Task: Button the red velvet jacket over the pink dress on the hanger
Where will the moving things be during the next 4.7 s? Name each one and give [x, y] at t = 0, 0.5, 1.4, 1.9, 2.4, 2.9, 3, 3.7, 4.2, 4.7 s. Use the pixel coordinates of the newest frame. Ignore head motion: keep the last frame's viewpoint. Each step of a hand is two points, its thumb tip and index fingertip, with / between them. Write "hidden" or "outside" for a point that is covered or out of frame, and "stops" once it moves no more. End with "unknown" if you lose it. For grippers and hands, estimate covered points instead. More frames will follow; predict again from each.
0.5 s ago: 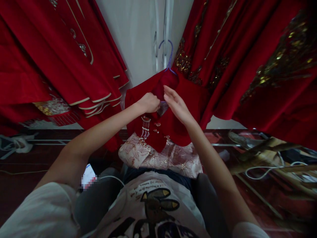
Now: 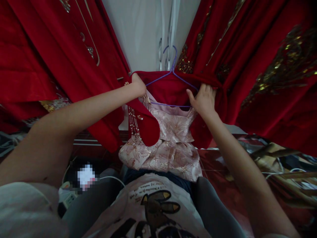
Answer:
red velvet jacket: [171, 93] [170, 93] [136, 121] stops
pink brocade dress: [166, 144] [165, 140] [162, 138] [161, 147] [162, 145] [161, 145] [161, 144] [162, 139] stops
left hand: [153, 91]/[154, 86] [145, 96]/[143, 94] [131, 97]/[131, 104] [153, 111]/[153, 110] [151, 113]/[150, 111] [150, 113]/[149, 112] [150, 113]/[149, 112] [130, 100]/[132, 103] [127, 100]/[130, 102] [128, 95]/[131, 98]
right hand: [189, 90]/[199, 85] [196, 86]/[203, 95] [215, 97]/[216, 100] [198, 122]/[199, 124] [222, 107]/[223, 108] [223, 102]/[224, 102] [223, 98]/[224, 99] [203, 90]/[202, 94] [203, 89]/[203, 94] [205, 89]/[205, 93]

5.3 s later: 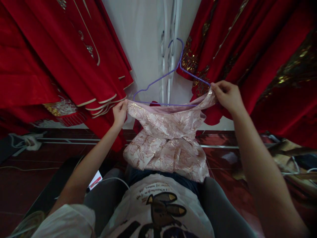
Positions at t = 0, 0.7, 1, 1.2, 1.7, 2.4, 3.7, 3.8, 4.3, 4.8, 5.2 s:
red velvet jacket: [138, 126] [138, 126] [138, 126] [138, 126] [136, 119] [156, 105] [144, 105] [151, 104] [164, 95] [167, 98] [164, 102]
pink brocade dress: [167, 139] [168, 138] [167, 138] [167, 138] [167, 140] [167, 148] [167, 159] stops
left hand: [127, 101]/[129, 101] [137, 93]/[143, 98] [142, 122]/[143, 111] [142, 122]/[144, 115] [139, 103]/[141, 104] [157, 58]/[158, 63] [153, 94]/[152, 94] [153, 95]/[152, 95] [152, 96]/[152, 95] [154, 97]/[153, 97] [155, 97]/[153, 96]

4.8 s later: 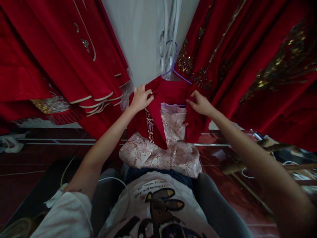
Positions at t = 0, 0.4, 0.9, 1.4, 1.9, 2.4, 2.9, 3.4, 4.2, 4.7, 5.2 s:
red velvet jacket: [169, 96] [168, 99] [171, 107] [170, 110] [171, 110] [172, 111] [172, 112] [171, 106] [170, 110] stops
left hand: [152, 96]/[151, 96] [153, 96]/[152, 95] [169, 112]/[168, 113] [167, 113]/[169, 109] [169, 112]/[171, 109] [173, 110]/[170, 110] [173, 109]/[172, 110] [172, 110]/[175, 113] [157, 117]/[153, 115] [155, 114]/[155, 114] [154, 118]/[154, 114]
right hand: [188, 101]/[193, 99] [175, 106]/[179, 103] [172, 111]/[177, 105] [174, 110]/[177, 106] [176, 107]/[176, 104] [175, 107]/[175, 102] [176, 111]/[174, 100] [176, 122]/[177, 107] [173, 122]/[176, 116] [159, 120]/[162, 114] [159, 117]/[160, 114]

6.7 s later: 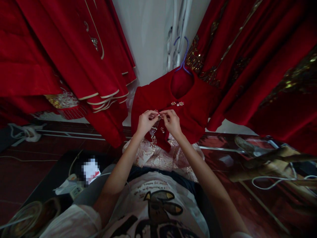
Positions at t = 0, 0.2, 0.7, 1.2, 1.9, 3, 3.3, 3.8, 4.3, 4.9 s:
left hand: [158, 117]/[158, 114] [158, 122]/[156, 117] [166, 136]/[167, 131] [165, 134]/[166, 131] [167, 135]/[167, 131] [167, 135]/[167, 132] [167, 135]/[167, 133] [167, 136]/[166, 135] [161, 121]/[160, 120] [161, 116]/[160, 116]
right hand: [165, 115]/[161, 114] [173, 116]/[168, 116] [173, 135]/[171, 131] [169, 134]/[170, 129] [169, 132]/[168, 130] [172, 134]/[172, 131] [172, 136]/[173, 133] [171, 136]/[173, 134] [176, 140]/[177, 137] [176, 141]/[176, 137]

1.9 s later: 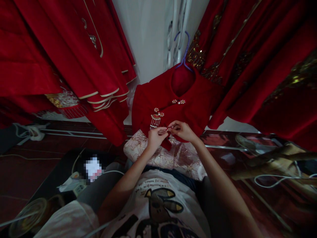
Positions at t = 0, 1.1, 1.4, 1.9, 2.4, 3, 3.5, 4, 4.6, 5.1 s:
red velvet jacket: [173, 110] [174, 110] [174, 111] [173, 111] [174, 110] [174, 110] [178, 111] [178, 111] [176, 112] [178, 88]
left hand: [167, 133]/[168, 129] [168, 133]/[168, 130] [167, 133]/[168, 131] [168, 134]/[167, 133] [161, 119]/[160, 118] [161, 114]/[160, 114] [178, 107]/[179, 102] [182, 104]/[183, 102] [181, 99]/[179, 98] unknown
right hand: [169, 130]/[169, 128] [173, 132]/[172, 129] [173, 135]/[173, 132] [172, 134]/[173, 132] [177, 138]/[177, 135] [177, 139]/[177, 135] [178, 136]/[175, 130] [179, 133]/[176, 130] [184, 98]/[183, 93] [197, 88]/[208, 86]

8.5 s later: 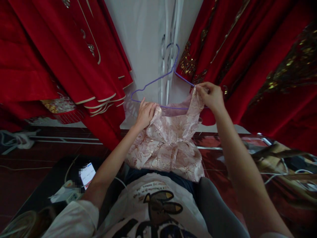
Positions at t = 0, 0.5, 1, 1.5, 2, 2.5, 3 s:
red velvet jacket: [138, 125] [138, 125] [138, 125] [138, 125] [138, 120] [125, 108] [147, 107]
left hand: [155, 106]/[159, 107] [126, 102]/[125, 104] [138, 88]/[137, 91] [142, 113]/[141, 111] [143, 106]/[142, 108] [137, 77]/[130, 69] [161, 65]/[159, 71]

